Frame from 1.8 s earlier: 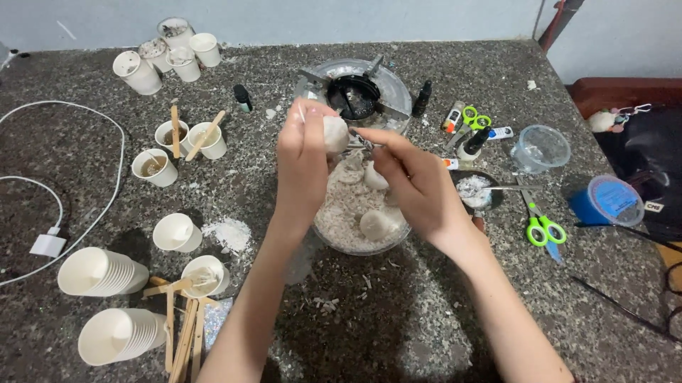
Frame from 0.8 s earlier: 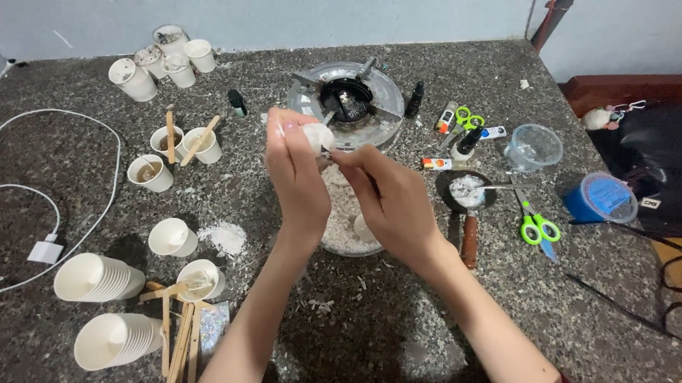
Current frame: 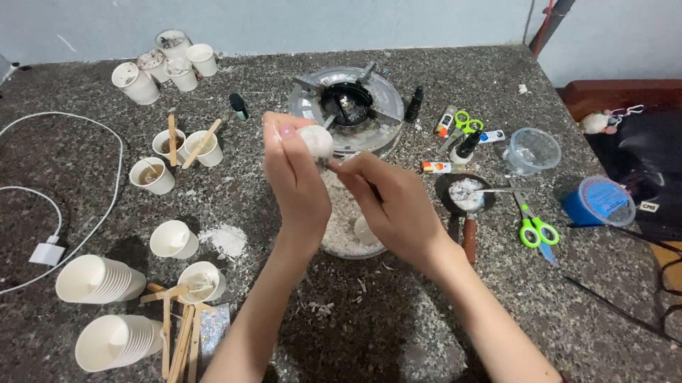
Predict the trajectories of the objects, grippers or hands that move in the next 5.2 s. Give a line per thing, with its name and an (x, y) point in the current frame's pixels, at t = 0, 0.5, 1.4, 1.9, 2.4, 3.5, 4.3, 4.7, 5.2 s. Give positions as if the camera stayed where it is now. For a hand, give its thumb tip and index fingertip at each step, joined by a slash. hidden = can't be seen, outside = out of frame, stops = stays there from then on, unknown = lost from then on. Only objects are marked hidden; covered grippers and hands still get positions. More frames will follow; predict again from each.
small white wax candle with wick: (315, 143) (316, 140) (329, 138) (329, 139) (331, 145) (327, 143) (327, 142) (331, 147) (334, 147)
metal razor blade: (326, 163) (356, 147) (354, 152) (344, 159) (343, 154) (353, 151) (343, 160) (353, 152) (356, 153)
left hand: (290, 127)/(314, 140) (297, 116)/(315, 126) (306, 116)/(331, 122) (308, 117)/(328, 127) (312, 123)/(325, 136) (303, 121)/(319, 133) (298, 117)/(322, 132) (305, 120)/(330, 136) (306, 124)/(330, 135)
right hand: (349, 167)/(331, 175) (371, 154)/(359, 149) (360, 171)/(347, 131) (356, 169)/(338, 147) (354, 162)/(339, 149) (357, 156)/(345, 146) (355, 175)/(339, 139) (365, 158)/(342, 141) (364, 160)/(343, 141)

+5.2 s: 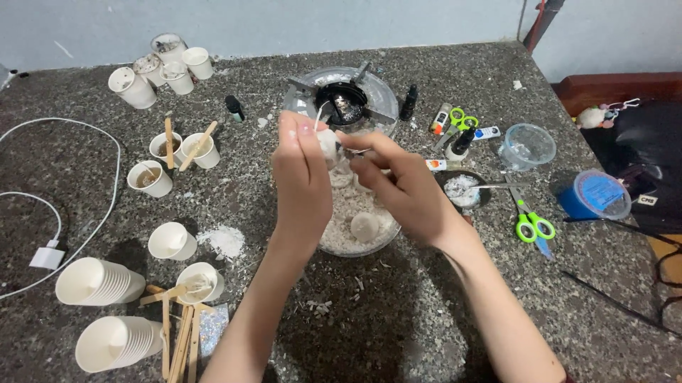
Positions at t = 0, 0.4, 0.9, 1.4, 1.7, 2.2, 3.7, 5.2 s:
metal razor blade: (350, 152) (355, 151) (357, 153) (355, 157) (343, 163) (350, 156) (351, 153) (324, 163)
right hand: (357, 159)/(337, 141) (363, 160)/(341, 142) (363, 165)/(340, 142) (355, 168)/(335, 146) (350, 178)/(331, 146) (355, 167)/(334, 148) (355, 158)/(332, 144) (341, 169)/(330, 173)

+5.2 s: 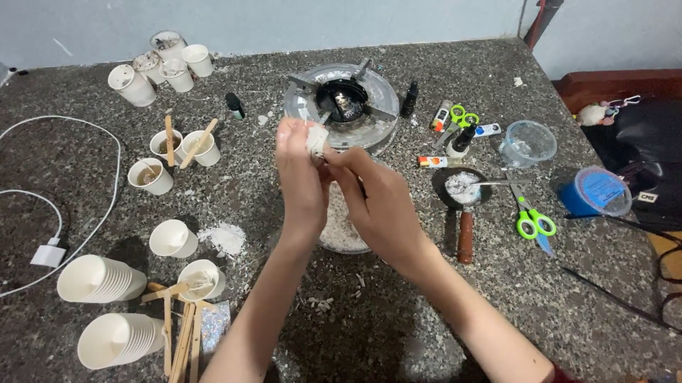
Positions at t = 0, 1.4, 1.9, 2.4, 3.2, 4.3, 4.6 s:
metal razor blade: (323, 160) (336, 164) (344, 154) (339, 160) (348, 145) (347, 145) (350, 151)
left hand: (301, 121)/(312, 133) (291, 109)/(325, 130) (294, 114)/(328, 131) (296, 113)/(327, 131) (298, 103)/(317, 122) (302, 115)/(319, 131) (311, 107)/(303, 111)
right hand: (340, 166)/(329, 170) (351, 176)/(333, 138) (358, 160)/(335, 143) (347, 166)/(326, 143) (355, 158)/(340, 131) (342, 156)/(330, 132) (354, 163)/(344, 146)

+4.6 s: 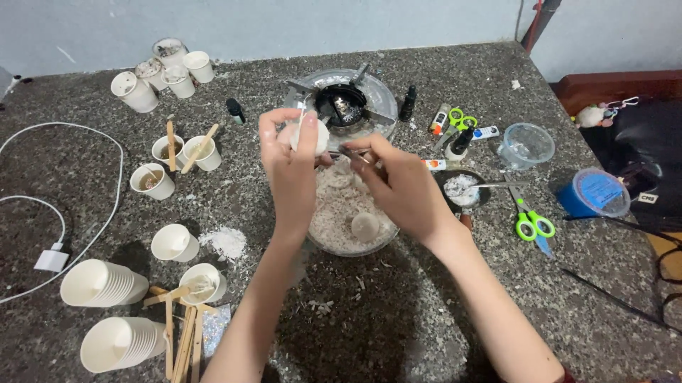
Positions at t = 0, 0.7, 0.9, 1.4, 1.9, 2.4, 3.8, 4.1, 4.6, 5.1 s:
small white wax candle with wick: (312, 136) (316, 145) (314, 147) (313, 145) (311, 157) (321, 164) stops
metal razor blade: (350, 154) (359, 152) (359, 149) (346, 145) (319, 165) (331, 162) (330, 163) (326, 169) (333, 163) (326, 168)
left hand: (310, 113)/(303, 116) (299, 127)/(313, 129) (308, 118)/(313, 132) (299, 125)/(323, 132) (303, 129)/(311, 148) (319, 144)/(302, 132) stops
right hand: (353, 166)/(343, 150) (359, 164)/(361, 151) (349, 149)/(350, 164) (365, 152)/(350, 139) (332, 181)/(321, 149) (341, 166)/(332, 157) (341, 168)/(332, 159) (336, 180)/(326, 159) (346, 164)/(334, 154) (336, 176)/(329, 159)

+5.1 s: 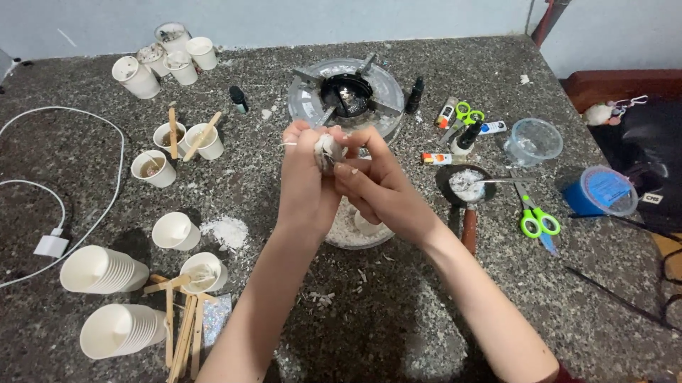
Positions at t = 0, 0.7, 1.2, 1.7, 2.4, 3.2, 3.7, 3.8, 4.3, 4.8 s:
small white wax candle with wick: (325, 151) (307, 149) (303, 145) (318, 152) (305, 160) stops
metal razor blade: (332, 161) (337, 148) (357, 147) (336, 151) (324, 167) (315, 175) (313, 178) (320, 169) (316, 180) (320, 173)
left hand: (322, 133)/(303, 127) (301, 138)/(284, 130) (294, 115)/(300, 130) (301, 106)/(319, 145) (282, 121)/(295, 160) (279, 119)/(296, 157) (281, 125)/(295, 162) stops
right hand: (343, 168)/(335, 151) (339, 163)/(332, 135) (367, 159)/(344, 137) (353, 161)/(336, 146) (339, 175)/(316, 153) (330, 182)/(319, 155) (326, 188)/(318, 157) (331, 181)/(321, 159) (332, 189)/(320, 157) (335, 182)/(321, 164)

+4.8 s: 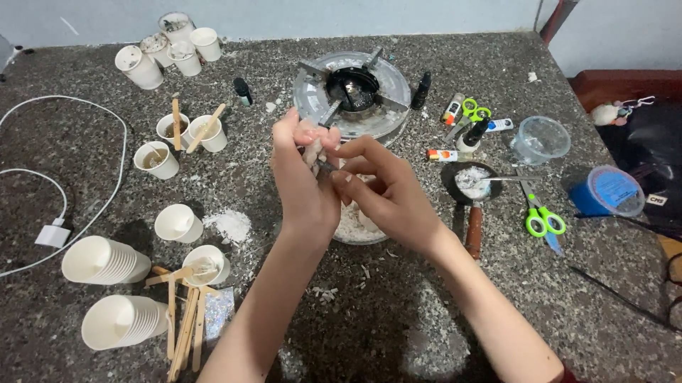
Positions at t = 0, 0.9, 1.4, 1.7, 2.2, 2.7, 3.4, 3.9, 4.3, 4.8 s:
small white wax candle with wick: (312, 153) (316, 153) (321, 155) (324, 143) (327, 135) (311, 126) (306, 134) (305, 135) (305, 138) (314, 124)
metal razor blade: (326, 167) (328, 165) (337, 150) (361, 145) (367, 133) (338, 150) (333, 147) (315, 161) (332, 144) (329, 146)
left hand: (291, 113)/(303, 157) (295, 115)/(307, 150) (303, 119)/(315, 148) (306, 121)/(314, 137) (299, 93)/(328, 118) (285, 102)/(306, 105) (240, 108)/(296, 116) (237, 103)/(301, 123) (242, 106)/(307, 124) (292, 97)/(307, 104)
right hand: (341, 177)/(327, 158) (343, 175)/(325, 154) (351, 155)/(333, 146) (370, 161)/(354, 141) (381, 140)/(359, 113) (349, 161)/(336, 141) (353, 161)/(339, 155) (335, 169)/(324, 167) (348, 157)/(335, 157) (346, 158)/(334, 152)

